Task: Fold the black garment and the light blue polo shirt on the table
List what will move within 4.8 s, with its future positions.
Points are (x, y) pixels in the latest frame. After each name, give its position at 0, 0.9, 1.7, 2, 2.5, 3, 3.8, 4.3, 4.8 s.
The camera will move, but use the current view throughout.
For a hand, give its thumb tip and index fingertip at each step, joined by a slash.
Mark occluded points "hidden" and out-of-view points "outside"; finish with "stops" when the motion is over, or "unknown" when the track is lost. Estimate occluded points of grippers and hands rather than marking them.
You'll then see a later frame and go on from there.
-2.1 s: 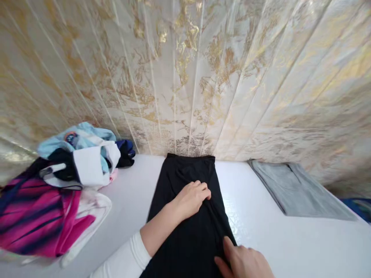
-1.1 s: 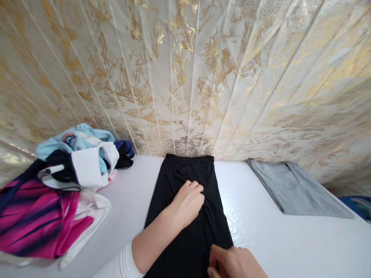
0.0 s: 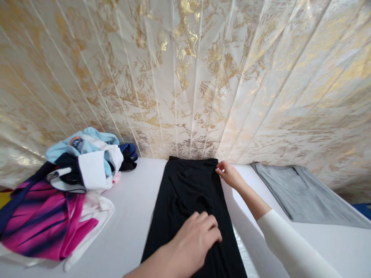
black garment: (188, 210) (191, 227) (190, 227) (196, 245) (194, 241) (193, 237) (192, 208) (193, 228) (192, 249)
left hand: (212, 242)/(220, 243) (210, 199)/(212, 201) (204, 201)/(205, 202) (206, 213)/(213, 212) unknown
right hand: (218, 170)/(217, 169) (225, 247)/(225, 251) (218, 255)/(214, 257) (230, 224)/(218, 222) (214, 194)/(214, 180) (213, 196)/(212, 183) (211, 188)/(212, 175) (212, 183)/(212, 172) (216, 201)/(213, 185)

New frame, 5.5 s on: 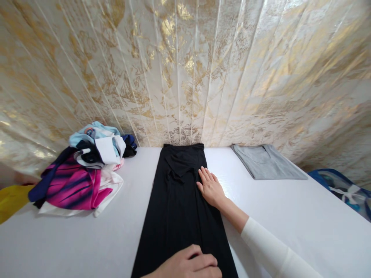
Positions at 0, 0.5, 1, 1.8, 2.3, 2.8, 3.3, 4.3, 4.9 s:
black garment: (183, 208) (183, 211) (181, 190) (177, 185) (177, 178) (181, 183) (187, 185) (179, 183) (179, 180)
left hand: outside outside (202, 224)/(209, 213) (169, 173)/(171, 169) (170, 152)/(169, 156) (181, 166)/(186, 158) (185, 191)/(189, 176) (212, 195)/(213, 180) (214, 198)/(213, 181)
right hand: (198, 182)/(199, 171) (198, 178)/(200, 167) (203, 172)/(202, 162) (184, 177)/(173, 167) (184, 159)/(177, 156) (187, 168)/(184, 161) (190, 195)/(191, 177) (206, 150)/(202, 155) (201, 157)/(196, 154)

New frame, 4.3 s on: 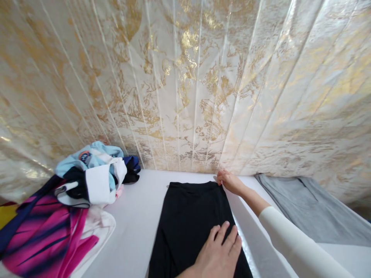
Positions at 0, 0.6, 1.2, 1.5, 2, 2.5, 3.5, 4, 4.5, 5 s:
black garment: (191, 232) (192, 230) (203, 233) (203, 233) (197, 232) (197, 229) (197, 228) (193, 255) (197, 250) (195, 236)
left hand: (244, 269)/(242, 237) outside/(243, 238) (196, 248)/(195, 215) (194, 238)/(190, 207) (185, 197)/(181, 184) (189, 182)/(190, 179) (189, 178)/(193, 176) (225, 227)/(223, 204) (220, 221)/(216, 198) (185, 213)/(187, 196)
right hand: (226, 180)/(220, 186) (221, 192)/(214, 186) (174, 181)/(170, 181) (179, 180)/(173, 180) (229, 189)/(222, 184) (211, 179)/(211, 180) (222, 174)/(219, 175) (224, 179)/(219, 179) (227, 178)/(219, 175) (197, 211)/(199, 193)

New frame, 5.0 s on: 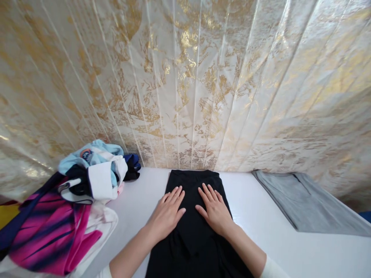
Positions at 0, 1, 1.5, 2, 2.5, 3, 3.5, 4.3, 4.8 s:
black garment: (192, 236) (192, 236) (192, 236) (192, 236) (192, 236) (199, 245) (198, 255) (198, 273) (193, 235)
left hand: (185, 209)/(186, 193) (186, 190)/(188, 179) (191, 202)/(194, 187) (193, 209)/(196, 192) outside (219, 259)/(226, 265) (218, 254)/(219, 259) (224, 274)/outside outside
right hand: (196, 207)/(198, 190) (198, 187)/(197, 175) (203, 195)/(200, 180) (202, 210)/(202, 191) outside (235, 224)/(220, 208) (213, 212)/(208, 198) (211, 212)/(210, 195) (210, 208)/(211, 191)

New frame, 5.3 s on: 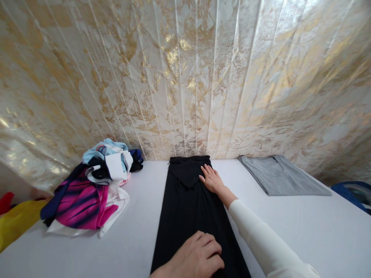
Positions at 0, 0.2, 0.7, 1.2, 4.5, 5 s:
black garment: (191, 216) (192, 218) (194, 227) stops
left hand: (222, 268)/(221, 266) outside/(223, 277) (195, 273)/(192, 232) outside/(186, 239) unknown
right hand: (200, 176)/(202, 167) (200, 176)/(202, 167) (205, 208)/(203, 189) (205, 247)/(207, 215) unknown

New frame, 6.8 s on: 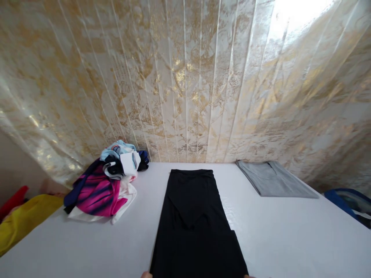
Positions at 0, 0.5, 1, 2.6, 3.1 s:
black garment: (195, 221) (195, 229) (195, 232) (196, 227) (193, 229)

